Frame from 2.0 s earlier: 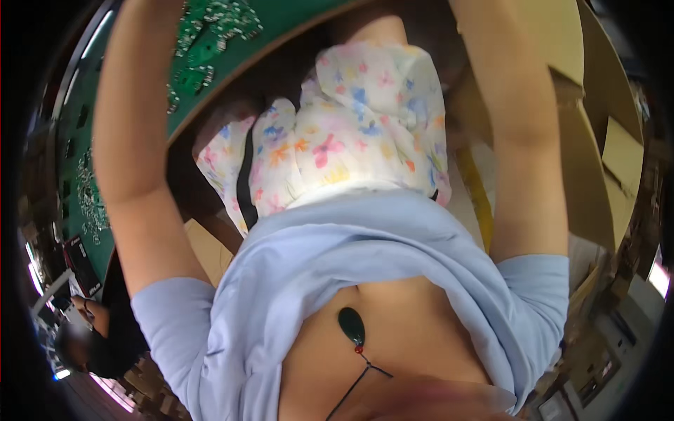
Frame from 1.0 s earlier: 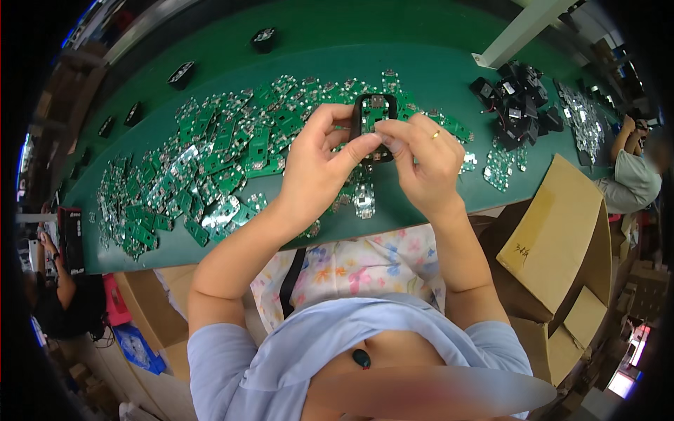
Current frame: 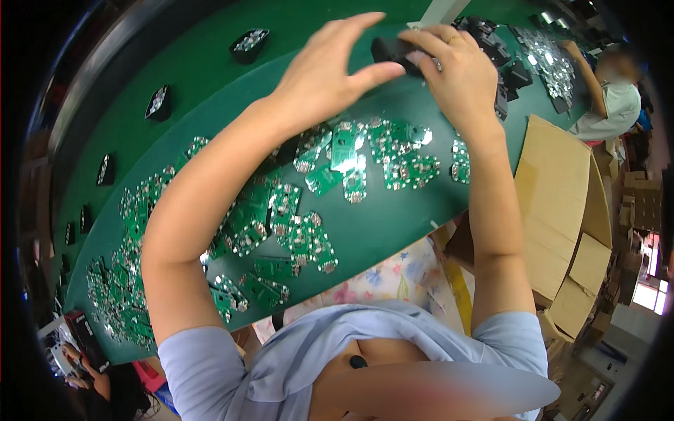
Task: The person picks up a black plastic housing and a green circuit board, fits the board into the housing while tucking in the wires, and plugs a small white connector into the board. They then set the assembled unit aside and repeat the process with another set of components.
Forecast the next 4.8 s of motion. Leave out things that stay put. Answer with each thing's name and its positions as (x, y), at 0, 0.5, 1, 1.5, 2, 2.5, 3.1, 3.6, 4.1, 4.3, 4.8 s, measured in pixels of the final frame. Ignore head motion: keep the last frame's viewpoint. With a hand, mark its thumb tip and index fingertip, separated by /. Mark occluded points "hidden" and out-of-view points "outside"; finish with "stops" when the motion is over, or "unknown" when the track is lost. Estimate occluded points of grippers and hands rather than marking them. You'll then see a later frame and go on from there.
black plastic housing: (398, 55) (294, 86) (274, 149) (277, 154) (284, 164) (278, 189) (257, 197) (271, 197) (267, 194) stops
green circuit board: hidden hidden (351, 126) (305, 154) (298, 148) (288, 177) (283, 181) (288, 186) (285, 182) stops
left hand: (384, 58)/(367, 16) (303, 103)/(283, 74) (263, 160)/(269, 147) (258, 159)/(269, 140) (268, 166)/(272, 135) (286, 176)/(273, 149) (274, 181)/(265, 172) (273, 176)/(269, 162) (278, 181)/(262, 165) (273, 180)/(258, 167) (275, 185)/(261, 170)
right hand: (411, 54)/(414, 38) (349, 62)/(348, 48) (359, 135)/(366, 119) (338, 152)/(345, 114) (322, 148)/(331, 109) (298, 167)/(296, 161) (297, 175)/(298, 168) (312, 184)/(312, 180) (317, 183)/(307, 184) (312, 184)/(297, 185) (307, 183)/(298, 182)

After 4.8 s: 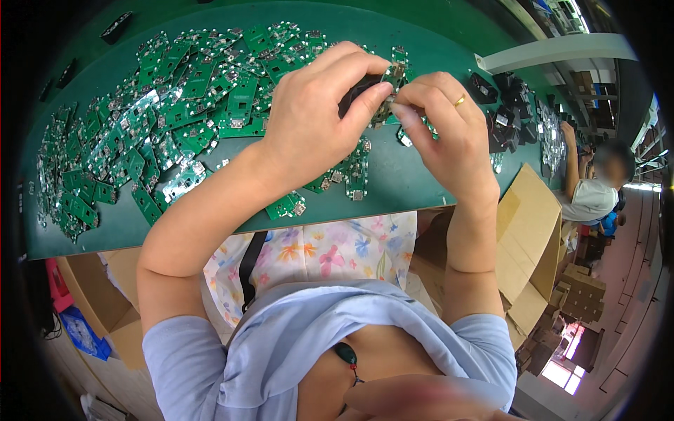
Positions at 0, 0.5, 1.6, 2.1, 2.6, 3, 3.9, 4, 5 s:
black plastic housing: (360, 93) (356, 83) (372, 87) (366, 89) (375, 96) (377, 99) outside stops
green circuit board: (390, 93) (386, 81) (390, 91) (370, 88) (377, 95) (378, 96) outside stops
black plastic housing: (482, 89) (482, 89) (482, 89) (482, 89) (482, 89) (482, 89) (469, 84) (465, 82) (353, 109)
left hand: (386, 87)/(380, 70) (382, 78)/(372, 59) (394, 86)/(372, 74) (389, 97)/(370, 72) (411, 97)/(396, 74) (420, 98)/(407, 76) (412, 30)/(408, 14) (420, 45)/(417, 28) (353, 70)/(357, 81)
right hand: (399, 106)/(406, 97) (397, 92)/(420, 75) (397, 100)/(403, 94) (394, 99)/(394, 91) (410, 99)/(420, 97) (421, 99)/(429, 96) (472, 87)/(493, 68) (466, 88)/(484, 67) (383, 124)/(388, 104)

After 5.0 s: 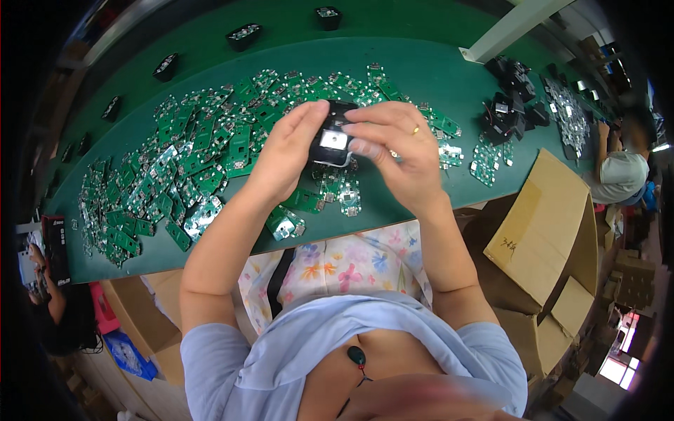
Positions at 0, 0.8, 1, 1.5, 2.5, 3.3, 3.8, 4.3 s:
black plastic housing: (335, 134) (347, 124) (357, 124) (328, 102) (334, 106) (320, 123) (308, 121) (315, 123)
green circuit board: hidden (401, 101) (381, 100) (370, 87) (336, 105) (338, 112) stops
left hand: (324, 99)/(337, 107) (341, 110)/(352, 93) (343, 112)/(354, 96) (322, 89)/(335, 83) (334, 96)/(338, 91) (338, 111)/(333, 82) (329, 108)/(329, 98) (330, 103)/(326, 89)
right hand: (358, 141)/(356, 123) (422, 97)/(413, 90) (389, 90)/(381, 80) (358, 96)/(359, 85) (355, 109)/(364, 73) (344, 108)/(347, 97) (351, 109)/(356, 103) (359, 115)/(362, 107)

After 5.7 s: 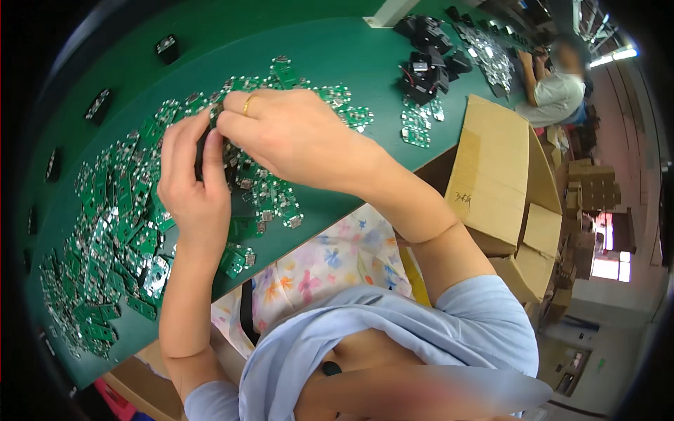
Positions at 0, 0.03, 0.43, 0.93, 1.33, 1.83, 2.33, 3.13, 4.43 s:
black plastic housing: (203, 151) (206, 149) (218, 144) (229, 122) (240, 138) (258, 77) (285, 66) (221, 20) (208, 27)
green circuit board: (218, 118) (219, 117) (234, 132) (243, 128) (247, 165) (281, 72) (285, 62) (222, 18) (208, 21)
black plastic housing: hidden hidden hidden hidden hidden hidden (424, 76) (419, 88) (201, 193)
left hand: (214, 129)/(213, 109) (215, 129)/(214, 110) (220, 130)/(214, 113) (219, 119)/(220, 97) (243, 137)/(230, 117) (241, 65)/(255, 62) (276, 61)/(274, 53) (223, 14)/(217, 18) (182, 187)/(186, 162)
right hand: (243, 138)/(242, 128) (243, 138)/(242, 128) (255, 133)/(255, 110) (279, 132)/(290, 101) (261, 165)/(249, 155) (299, 77)/(296, 67) (304, 77)/(297, 64) (428, 89)/(441, 88) (424, 111)/(435, 105)

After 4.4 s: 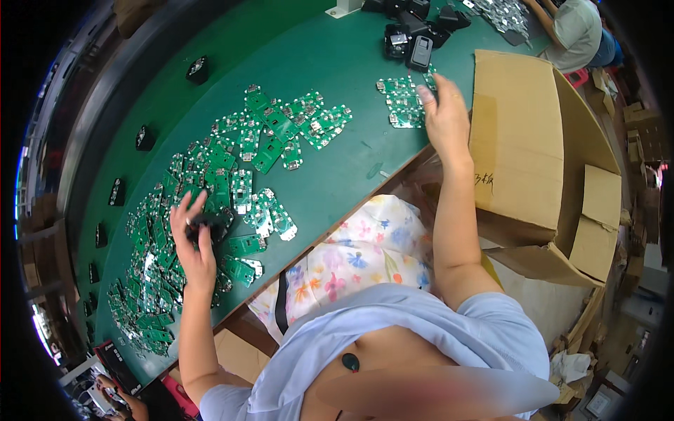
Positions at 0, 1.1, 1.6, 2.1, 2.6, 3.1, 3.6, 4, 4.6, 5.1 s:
black plastic housing: (211, 226) (215, 179) (206, 179) (194, 175) (154, 195) (184, 190) (179, 191) (174, 198) (183, 202) (188, 204)
green circuit board: hidden hidden hidden hidden (248, 94) (213, 125) (212, 120) (222, 125) (220, 155) (218, 166)
bunch of green circuit boards: (409, 101) (314, 81) hidden hidden hidden hidden hidden hidden hidden hidden
left hand: (201, 222)/(198, 202) (218, 165)/(222, 151) (215, 166)/(214, 151) (217, 152)/(213, 139) (163, 169)/(167, 157) (201, 163)/(195, 147) (196, 166)/(196, 150) (192, 170)/(190, 157) (196, 164)/(204, 154) (219, 164)/(205, 150)
right hand: (418, 87)/(434, 75) (292, 48)/(292, 33) (273, 51)/(273, 41) (247, 85)/(241, 72) (238, 98)/(235, 79) (211, 116)/(201, 118) (220, 136)/(217, 129) (242, 136)/(227, 125) (227, 149)/(225, 114) (215, 155)/(215, 150)

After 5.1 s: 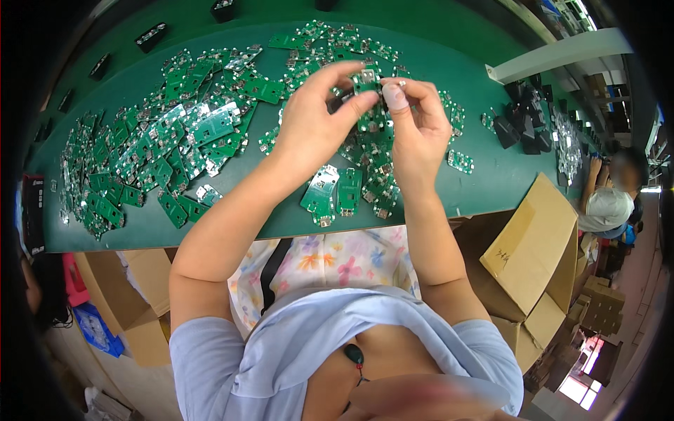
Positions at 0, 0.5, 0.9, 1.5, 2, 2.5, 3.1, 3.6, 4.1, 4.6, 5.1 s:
black plastic housing: (345, 100) (348, 107) (350, 107) (344, 96) (341, 94) (347, 92) (349, 103) (356, 101) (347, 94) (344, 93) (352, 79)
green circuit board: (371, 95) (379, 109) (378, 110) (372, 92) (369, 90) (372, 90) (379, 98) (389, 99) (372, 92) (368, 89) (371, 79)
left hand: (374, 95)/(364, 70) (373, 91)/(378, 79) (377, 89)/(376, 71) (368, 80)/(366, 60) (366, 76)/(362, 56) (373, 74)/(370, 49) (368, 85)/(374, 59) (382, 81)/(381, 81) (367, 80)/(363, 59) (374, 74)/(366, 57) (370, 71)/(365, 47)
right hand: (389, 87)/(389, 83) (393, 98)/(397, 95) (389, 98)/(399, 91) (390, 104)/(391, 100) (386, 103)/(389, 99) (389, 96)/(393, 96) (396, 97)/(400, 97) (396, 93)/(402, 92) (387, 107)/(393, 106) (387, 99)/(385, 97) (394, 95)/(409, 75)

